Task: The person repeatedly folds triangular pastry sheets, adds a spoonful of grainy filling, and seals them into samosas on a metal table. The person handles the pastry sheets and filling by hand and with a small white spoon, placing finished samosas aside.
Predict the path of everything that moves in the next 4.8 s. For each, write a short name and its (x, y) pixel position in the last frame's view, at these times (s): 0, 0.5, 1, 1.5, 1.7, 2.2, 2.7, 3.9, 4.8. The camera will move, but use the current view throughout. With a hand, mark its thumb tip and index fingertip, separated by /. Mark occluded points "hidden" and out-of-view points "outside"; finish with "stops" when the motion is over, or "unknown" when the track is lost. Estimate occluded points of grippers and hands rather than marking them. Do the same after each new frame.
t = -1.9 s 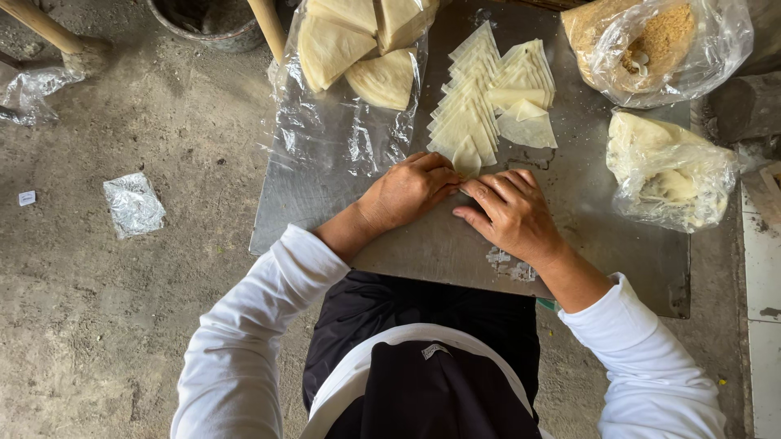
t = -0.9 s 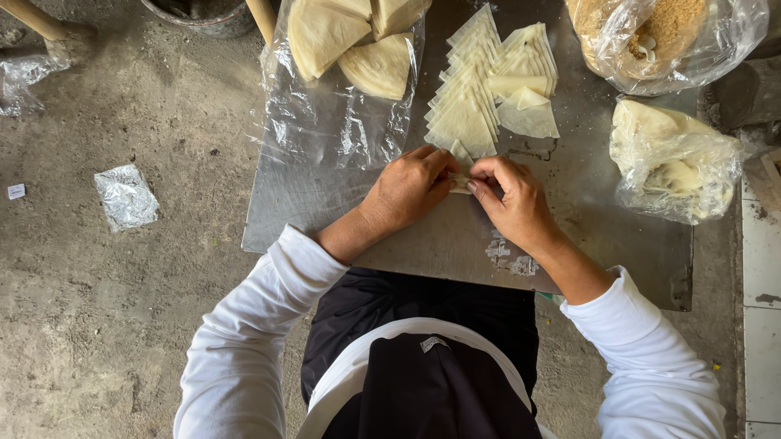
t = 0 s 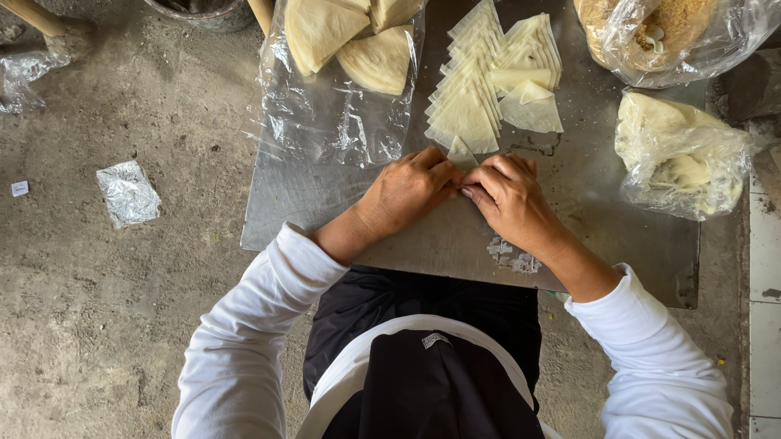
triangular pastry sheet: (463, 168) (461, 171) (459, 164) (461, 158) (465, 159) (466, 163) (465, 172) (484, 168) hidden
left hand: (455, 192)/(452, 179) (453, 177)/(448, 166) (455, 172)/(448, 159) (456, 161)/(451, 150) (453, 163)/(450, 155) (456, 167)/(451, 155) (457, 171)/(459, 162) (462, 160)/(465, 146) (447, 143)/(441, 133)
right hand: (463, 192)/(469, 186) (465, 185)/(466, 175) (466, 179)/(469, 169) (469, 170)/(472, 159) (469, 169)/(470, 151) (471, 171)/(475, 164) (467, 182)/(472, 172) (479, 178)/(486, 162) (648, 292)/(648, 290)

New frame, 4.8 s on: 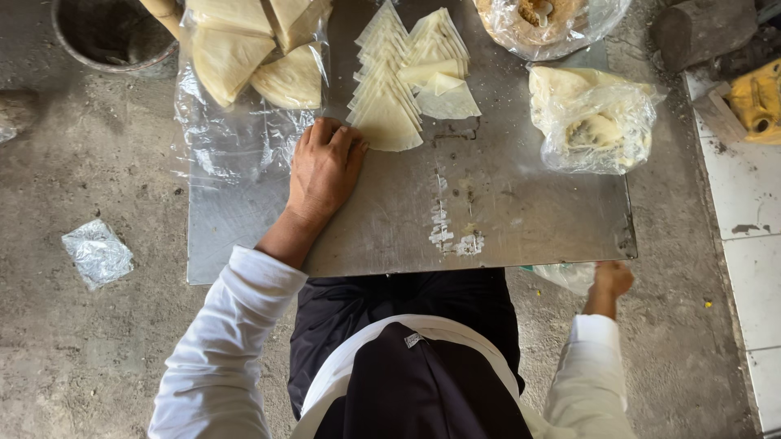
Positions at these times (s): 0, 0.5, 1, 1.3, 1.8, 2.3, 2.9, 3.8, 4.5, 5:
triangular pastry sheet: (448, 99) (448, 99) (425, 97) (448, 67) (389, 183) (406, 196) (406, 195) (406, 185) stops
small white spoon: (541, 12) (541, 12) (541, 12) (541, 12) (541, 12) (541, 12) (541, 12) (541, 12) outside (550, 3)
left hand: (363, 145)/(356, 137) (365, 146)/(361, 135) (383, 125)/(382, 106) (378, 130)/(378, 113) (363, 126)/(359, 121) (384, 205)/(372, 144) (384, 207)/(372, 140) (375, 197)/(361, 167) (375, 196)/(361, 182) (374, 191)/(364, 174)
right hand: (607, 254)/(608, 252) (732, 196)/(745, 194) (435, 108)/(431, 101) (459, 57)/(462, 56) (393, 181)/(393, 177) (419, 181)/(399, 182) (405, 176)/(397, 170) (554, 44)/(564, 27) outside (584, 12)/(571, 5)

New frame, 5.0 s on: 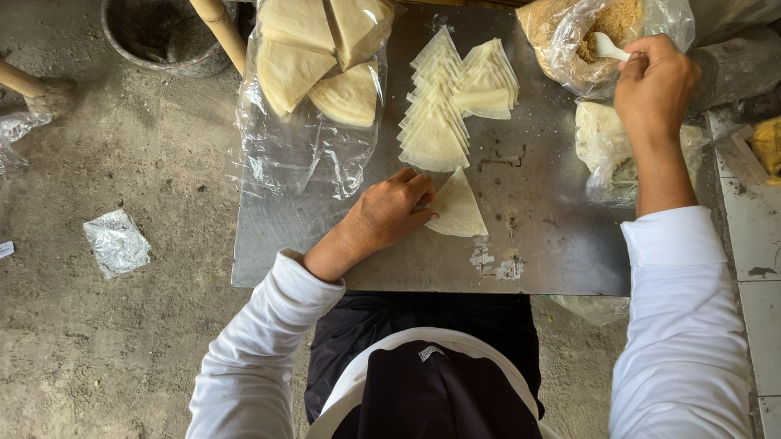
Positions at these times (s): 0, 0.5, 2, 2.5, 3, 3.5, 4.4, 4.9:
small white spoon: (611, 49) (642, 41) (472, 219) (579, 156) (596, 61) stops
left hand: (433, 217)/(425, 199) (431, 217)/(421, 201) (430, 238)/(424, 210) (434, 231)/(426, 211) (434, 221)/(430, 211) (434, 223)/(433, 214) (455, 220)/(465, 196) (455, 223)/(462, 207)
right hand: (644, 60)/(632, 53) (680, 59)/(671, 47) (498, 243)/(495, 237) (633, 181)/(626, 179) (569, 129)/(574, 108) (487, 241)/(484, 231) (479, 227)/(479, 215) (477, 230)/(478, 211)

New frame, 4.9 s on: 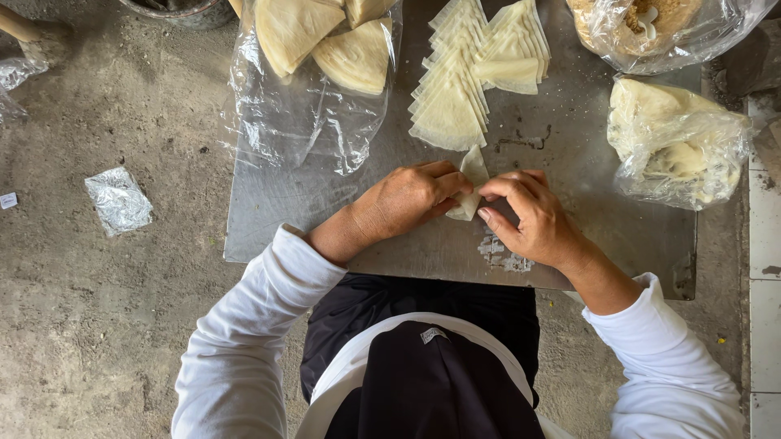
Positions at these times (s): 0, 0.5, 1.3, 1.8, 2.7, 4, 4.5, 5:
triangular pastry sheet: (471, 188) (471, 191) (476, 179) (473, 183) (472, 178) (473, 170) (478, 165) (469, 169)
left hand: (458, 206)/(466, 189) (458, 208)/(464, 197) (468, 207)/(468, 195) (466, 189)/(465, 181) (462, 192)/(458, 181) (465, 179)/(462, 167) (464, 175)/(466, 159) (462, 170)/(462, 159)
right hand: (481, 214)/(484, 194) (479, 218)/(480, 209) (473, 218)/(480, 205) (482, 190)/(485, 184) (468, 204)/(478, 192) (482, 178)/(484, 165) (482, 177)/(486, 158) (478, 194)/(479, 165)

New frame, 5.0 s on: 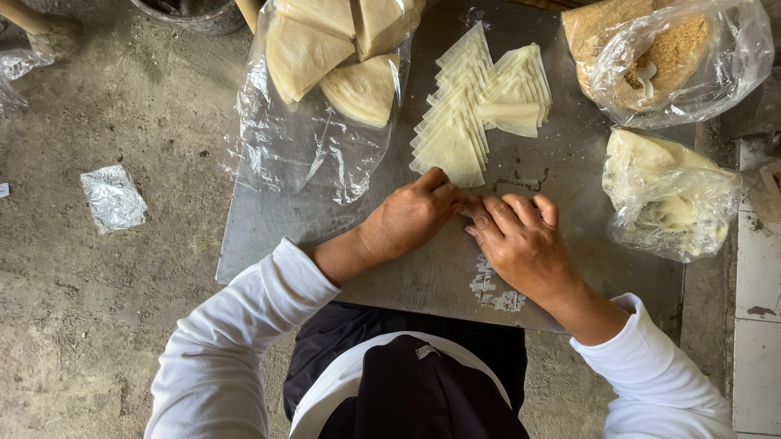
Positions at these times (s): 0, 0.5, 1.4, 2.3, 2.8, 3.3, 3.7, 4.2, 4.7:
triangular pastry sheet: (509, 115) (509, 115) hidden (493, 125) (502, 104) (541, 87) (501, 142) (450, 214) (456, 228)
small white spoon: (647, 79) (647, 79) (647, 79) (647, 79) (647, 79) (647, 79) (647, 79) (647, 79) (669, 58)
left hand: (457, 208)/(457, 198) (457, 203)/(459, 188) (428, 177)/(424, 166) (420, 181)/(419, 172) (426, 181)/(423, 171) (426, 179)/(423, 169) (428, 179)/(426, 171) (434, 215)/(431, 193) (429, 236)/(432, 201)
right hand: (471, 232)/(473, 205) (468, 217)/(475, 193) (604, 320)/(602, 323) (475, 161)/(457, 142) (487, 117)/(500, 98) (546, 72)/(549, 62) (506, 153)/(503, 147) (427, 249)/(428, 230) (633, 110)/(653, 90)

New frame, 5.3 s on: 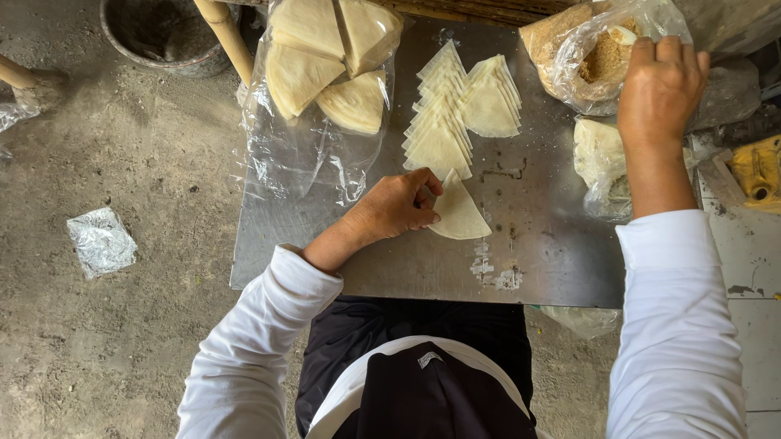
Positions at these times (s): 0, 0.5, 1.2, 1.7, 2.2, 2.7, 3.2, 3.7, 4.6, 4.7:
small white spoon: (627, 37) (614, 70) (637, 90) (483, 214) (472, 222) (472, 219) (560, 167) (597, 78) stops
left hand: (434, 219)/(435, 197) (432, 219)/(433, 199) (432, 222)/(433, 201) (435, 219)/(433, 196) (425, 202)/(433, 197) (426, 202)/(432, 198) (425, 205)/(435, 198) (432, 210)/(441, 199) (441, 225)/(443, 205) (442, 225)/(443, 205)
right hand: (649, 62)/(647, 52) (640, 78)/(634, 73) (673, 118)/(666, 107) (518, 225)/(514, 218) (499, 244)/(497, 235) (502, 239)/(499, 233) (604, 200)/(596, 192) (545, 157)/(549, 138) (476, 239)/(473, 226) (475, 232)/(470, 223)

